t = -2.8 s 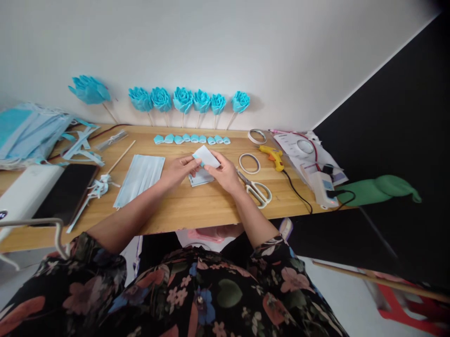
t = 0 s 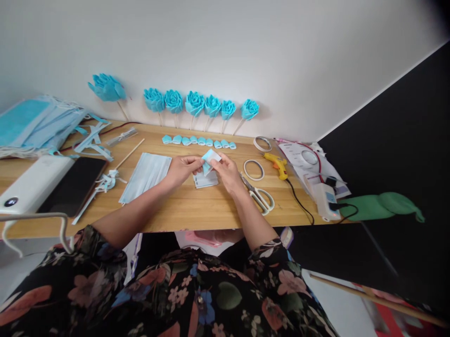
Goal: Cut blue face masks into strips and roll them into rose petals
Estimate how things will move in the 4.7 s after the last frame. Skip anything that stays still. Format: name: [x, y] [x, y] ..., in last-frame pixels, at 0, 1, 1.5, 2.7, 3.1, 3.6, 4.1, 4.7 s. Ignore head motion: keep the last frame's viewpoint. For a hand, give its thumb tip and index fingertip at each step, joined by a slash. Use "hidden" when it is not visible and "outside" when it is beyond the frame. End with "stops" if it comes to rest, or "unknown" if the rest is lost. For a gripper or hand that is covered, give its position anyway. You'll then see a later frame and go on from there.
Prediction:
right hand: [209, 160]/[207, 155] [213, 165]/[208, 165] [208, 162]/[209, 161] [214, 165]/[208, 165] [214, 156]/[207, 157] [213, 158]/[214, 163] [215, 156]/[214, 154] [212, 161]/[213, 164]

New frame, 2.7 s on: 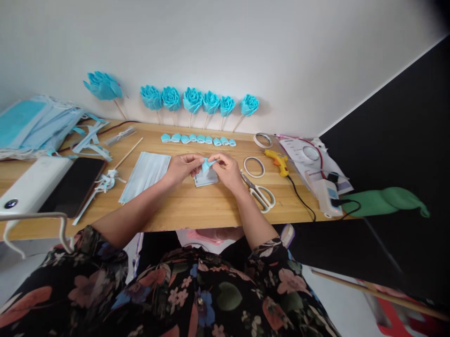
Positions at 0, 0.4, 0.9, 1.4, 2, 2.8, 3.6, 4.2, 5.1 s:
right hand: [213, 164]/[207, 164] [213, 155]/[206, 156] [212, 158]/[213, 162] [214, 155]/[213, 154] [211, 160]/[212, 164] [210, 159]/[211, 163] [210, 158]/[211, 162] [209, 159]/[210, 163] [215, 157]/[212, 150]

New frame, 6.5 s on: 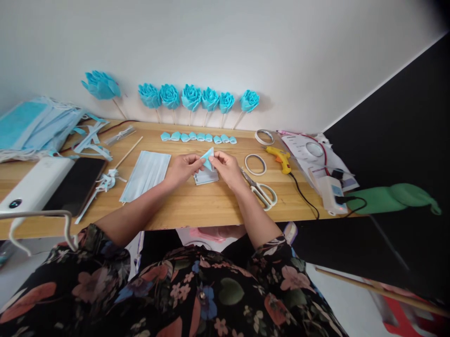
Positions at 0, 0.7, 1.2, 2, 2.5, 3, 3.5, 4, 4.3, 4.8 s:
right hand: [209, 157]/[210, 163] [214, 155]/[210, 152] [206, 162]/[204, 163] [206, 161]/[206, 150] [205, 161]/[204, 156] [208, 160]/[205, 161] [212, 160]/[201, 160] [212, 160]/[201, 160] [215, 152]/[208, 156] [209, 158]/[212, 162]

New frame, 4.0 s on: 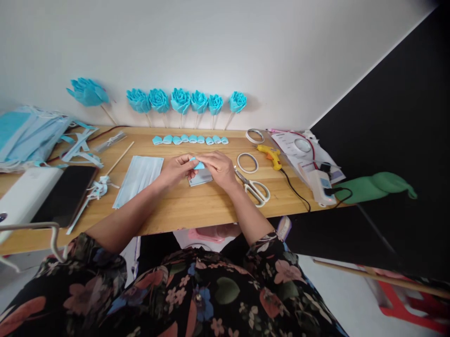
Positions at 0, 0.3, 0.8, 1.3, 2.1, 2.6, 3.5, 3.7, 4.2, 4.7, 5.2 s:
left hand: [202, 161]/[196, 166] [202, 160]/[193, 165] [200, 159]/[195, 161] [195, 154]/[195, 158] [202, 164]/[195, 167] [202, 168]/[195, 170] [200, 165]/[195, 166] [197, 162]/[193, 163] [198, 163]/[193, 166] stops
right hand: [204, 160]/[193, 160] [207, 152]/[200, 156] [202, 158]/[205, 162] [202, 159]/[205, 163] [198, 160]/[204, 165] [203, 155]/[203, 165] [200, 160]/[203, 164] [222, 147]/[218, 148] [237, 171]/[235, 171] [240, 169]/[238, 171] [230, 163]/[226, 163]

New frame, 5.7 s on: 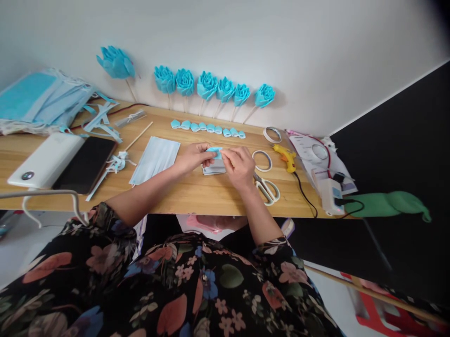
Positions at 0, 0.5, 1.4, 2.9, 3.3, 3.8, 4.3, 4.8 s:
left hand: [218, 155]/[212, 157] [219, 156]/[213, 158] [218, 151]/[213, 155] [218, 156]/[211, 161] [219, 157]/[211, 161] [222, 157]/[214, 164] [221, 159]/[213, 168] [222, 159]/[213, 168]
right hand: [224, 155]/[217, 152] [223, 156]/[216, 155] [219, 155]/[215, 142] [264, 153]/[260, 151] [250, 162]/[248, 162] [255, 158]/[250, 160] [231, 156]/[225, 154] [229, 157]/[222, 154]

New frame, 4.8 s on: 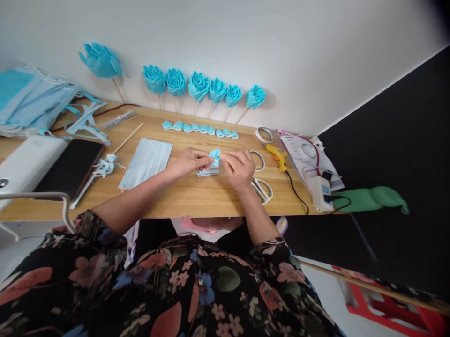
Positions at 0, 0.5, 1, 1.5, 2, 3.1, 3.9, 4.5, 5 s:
small blue and white mask piece: [214, 156] [214, 156] [212, 156] [214, 153] [214, 158] [212, 155] [211, 173] stops
thin white tape roll: [257, 160] [257, 160] [257, 160] [257, 160] [257, 160] [255, 161] [250, 158] [237, 145] [235, 150]
white-handled scissors: [260, 187] [260, 187] [260, 187] [260, 187] [260, 187] [260, 187] [260, 187] [275, 178] [261, 199]
left hand: [215, 160]/[207, 169] [216, 159]/[207, 168] [215, 157]/[207, 167] [214, 157]/[207, 166] [215, 162]/[204, 168] [213, 157]/[201, 167] [238, 164]/[234, 170] [228, 144]/[221, 156] [221, 145]/[222, 163]
right hand: [222, 158]/[215, 155] [221, 157]/[216, 156] [220, 156]/[213, 156] [219, 153]/[216, 141] [217, 154]/[214, 144] [263, 173]/[257, 166] [259, 166]/[253, 163] [256, 180]/[256, 165] [252, 200]/[224, 185]

